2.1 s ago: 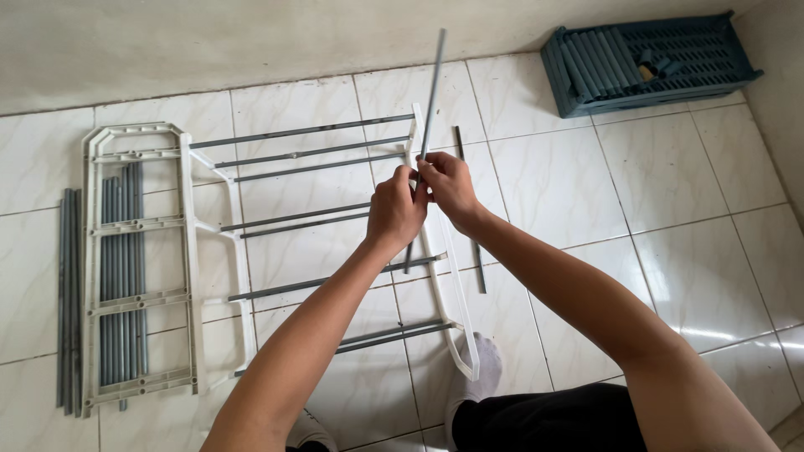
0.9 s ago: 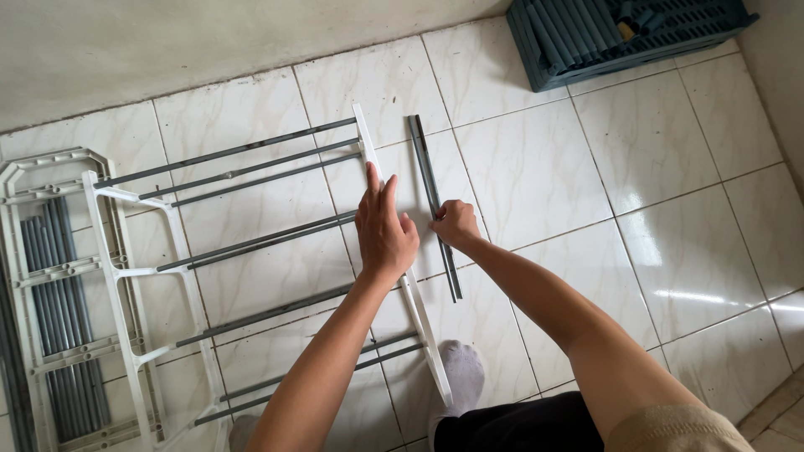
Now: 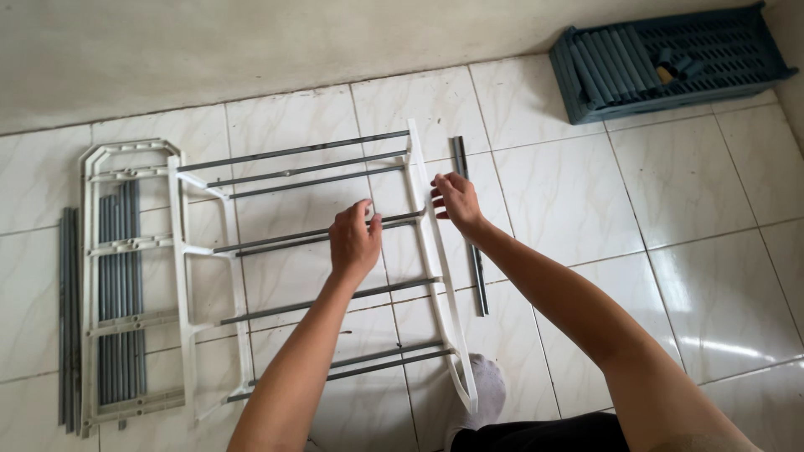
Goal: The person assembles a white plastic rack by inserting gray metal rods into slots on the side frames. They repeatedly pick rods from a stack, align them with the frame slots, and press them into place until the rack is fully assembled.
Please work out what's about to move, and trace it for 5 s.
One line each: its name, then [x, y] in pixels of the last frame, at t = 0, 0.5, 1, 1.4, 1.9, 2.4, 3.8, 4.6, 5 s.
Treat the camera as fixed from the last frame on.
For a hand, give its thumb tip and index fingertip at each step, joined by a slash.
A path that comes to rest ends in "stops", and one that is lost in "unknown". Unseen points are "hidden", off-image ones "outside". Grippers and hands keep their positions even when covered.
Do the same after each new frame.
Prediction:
white plastic rack with gray rods: [320, 266] [300, 306] [291, 325] [295, 325] [301, 313] [299, 319] [302, 336] [281, 335] [281, 338]
gray metal rod: [293, 151] [293, 151] [283, 192] [293, 203] [295, 201] [290, 202] [295, 200] [301, 210] [310, 209]
left hand: [379, 216]/[369, 203] [334, 233]/[331, 222] [317, 203]/[316, 193] [365, 209]/[359, 196] [390, 196]/[374, 191] [384, 194]/[368, 194] [238, 222]/[229, 203] [146, 240]/[129, 218] [147, 242]/[132, 219]
right hand: [438, 179]/[434, 189] [404, 204]/[405, 217] [405, 234]/[405, 250] [399, 221]/[405, 173] [409, 207]/[403, 167] [409, 209]/[402, 173] [340, 220]/[335, 195] [161, 232]/[156, 227] [170, 231]/[176, 227]

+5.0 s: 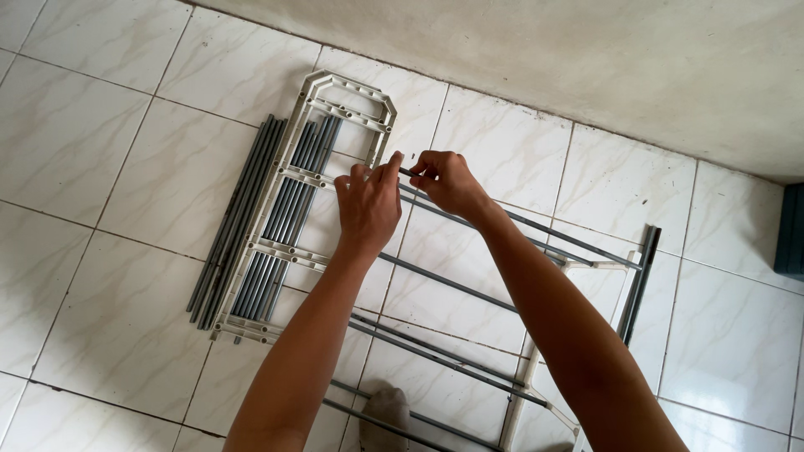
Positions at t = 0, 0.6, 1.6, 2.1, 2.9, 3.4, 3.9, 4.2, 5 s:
white plastic rack with gray rods: [459, 326] [460, 327] [482, 339] [478, 334] [487, 321] [476, 305] [479, 305] [480, 309] [452, 306]
gray metal rod: [515, 217] [514, 222] [658, 210] [753, 229] [709, 236] [610, 303] [616, 300] [617, 302] [624, 303]
left hand: [394, 180]/[396, 155] [395, 180]/[396, 153] [459, 180]/[456, 155] [617, 262]/[592, 262] [658, 319]/[642, 303] [617, 298]/[631, 278] [623, 295]/[637, 282] [625, 294]/[638, 283] [533, 249]/[536, 225]
right hand: [413, 180]/[417, 178] [423, 184]/[429, 187] [564, 220]/[540, 206] [631, 259]/[614, 255] [676, 273]/[666, 266] [596, 318]/[605, 318] [602, 320]/[614, 318] [605, 312]/[616, 314] [606, 240]/[591, 235]

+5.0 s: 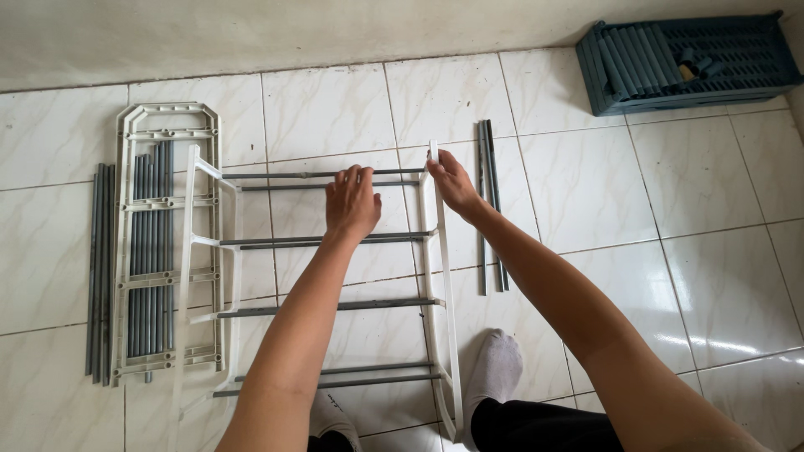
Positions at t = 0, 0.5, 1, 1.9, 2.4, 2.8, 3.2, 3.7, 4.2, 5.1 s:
white plastic rack with gray rods: [320, 282] [316, 293] [320, 288] [318, 282] [320, 286] [316, 290] [316, 295] [328, 308] [348, 304] [357, 302]
gray metal rod: [324, 173] [321, 188] [324, 191] [326, 187] [323, 191] [318, 182] [321, 186] [323, 190] [331, 184] [352, 183]
left hand: [376, 198]/[368, 175] [393, 193]/[390, 185] [391, 187]/[395, 187] [403, 183]/[397, 182] [407, 183]/[397, 186] [400, 169]/[384, 169] [386, 182]/[384, 176] [315, 192]/[318, 174] [248, 229]/[255, 212] [209, 206]/[191, 182]
right hand: [429, 160]/[425, 161] [441, 180]/[429, 173] [439, 181]/[431, 180] [436, 180]/[433, 174] [448, 180]/[435, 179] [452, 189]/[452, 183] [451, 173]/[435, 166] [416, 198]/[410, 166] [443, 185]/[425, 181] [304, 215]/[291, 187]

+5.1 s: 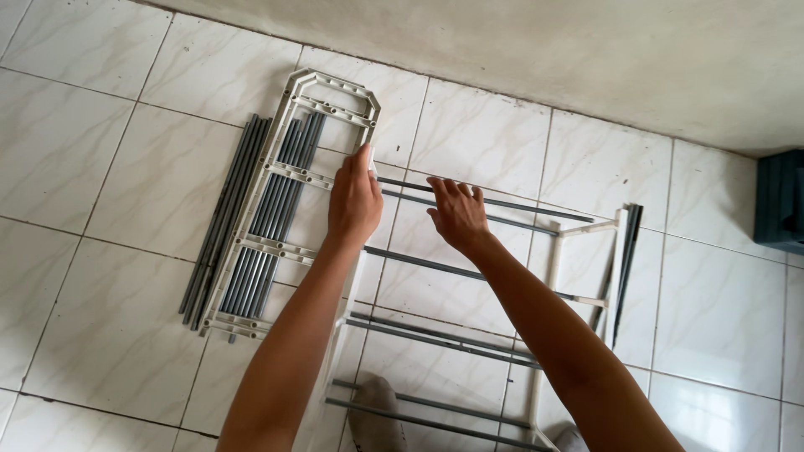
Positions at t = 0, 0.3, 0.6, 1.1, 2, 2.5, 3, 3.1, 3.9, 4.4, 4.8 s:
white plastic rack with gray rods: [465, 314] [457, 297] [462, 293] [458, 293] [454, 285] [444, 293] [448, 290] stops
gray metal rod: [484, 201] [482, 196] [486, 189] [486, 194] [483, 188] [476, 184] [477, 194] [478, 196] [483, 191] [488, 182] [491, 187]
right hand: [432, 212]/[434, 182] [418, 191]/[420, 179] [411, 182]/[415, 183] [412, 184]/[418, 185] [405, 180]/[414, 180] [409, 182]/[420, 177] [417, 185]/[424, 183] [417, 185]/[425, 184] [417, 186]/[415, 181] stops

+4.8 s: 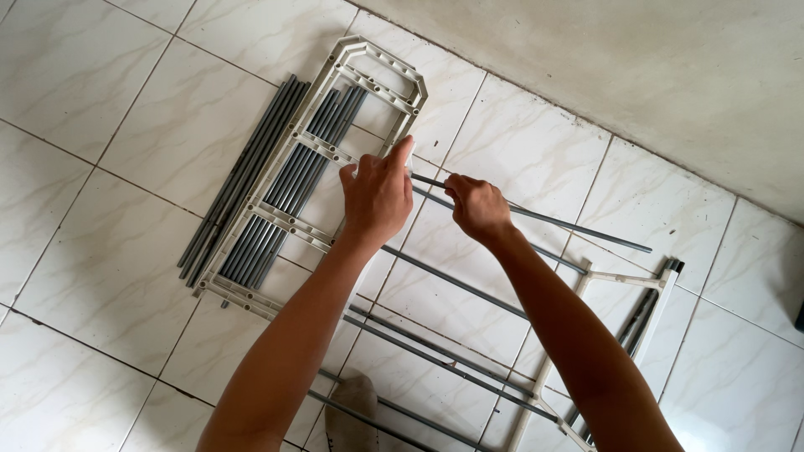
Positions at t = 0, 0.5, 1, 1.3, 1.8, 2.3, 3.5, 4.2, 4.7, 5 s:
white plastic rack with gray rods: [467, 323] [467, 321] [468, 321] [468, 322] [464, 323] [499, 342] [484, 313] [482, 302] [486, 306] [469, 300]
gray metal rod: [530, 213] [527, 203] [531, 207] [558, 219] [630, 183] [803, 229] [682, 279] [598, 318] [611, 320] [611, 320]
left hand: [406, 175]/[409, 136] [405, 176]/[406, 138] [405, 176]/[408, 139] [404, 173]/[405, 136] [415, 166]/[417, 133] [621, 256]/[594, 250] [645, 317]/[657, 284] [636, 310]/[656, 281] [625, 296]/[634, 259] [547, 290]/[546, 272]
right hand: [453, 191]/[451, 189] [444, 191]/[454, 184] [448, 188]/[455, 190] [476, 182]/[480, 193] [514, 202]/[527, 207] [649, 240]/[663, 251] [664, 297]/[666, 302] [587, 324]/[598, 328] [603, 304]/[609, 319] [657, 270]/[623, 269]

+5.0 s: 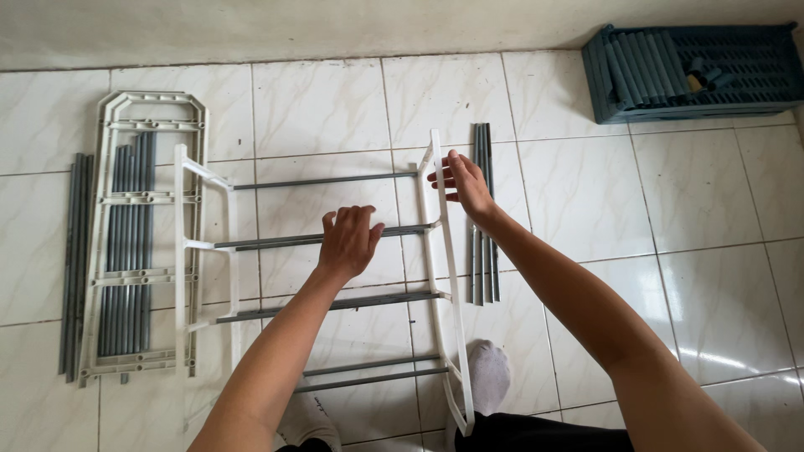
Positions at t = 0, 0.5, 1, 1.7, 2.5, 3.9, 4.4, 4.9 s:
white plastic rack with gray rods: [320, 276] [319, 268] [310, 253] [308, 249] [306, 246] [314, 247] stops
gray metal rod: [324, 236] [318, 222] [311, 205] [308, 200] stops
left hand: [380, 225]/[371, 211] [359, 216]/[359, 219] [361, 206]/[357, 204] [371, 198]/[365, 202] [375, 199]/[366, 194] [375, 192]/[367, 200] [386, 193]/[375, 190] [388, 194]/[376, 196]
right hand: [454, 154]/[439, 167] [434, 173]/[417, 188] [443, 177]/[423, 185] [423, 195]/[421, 189] [422, 197]/[423, 188] [427, 192]/[425, 185] stops

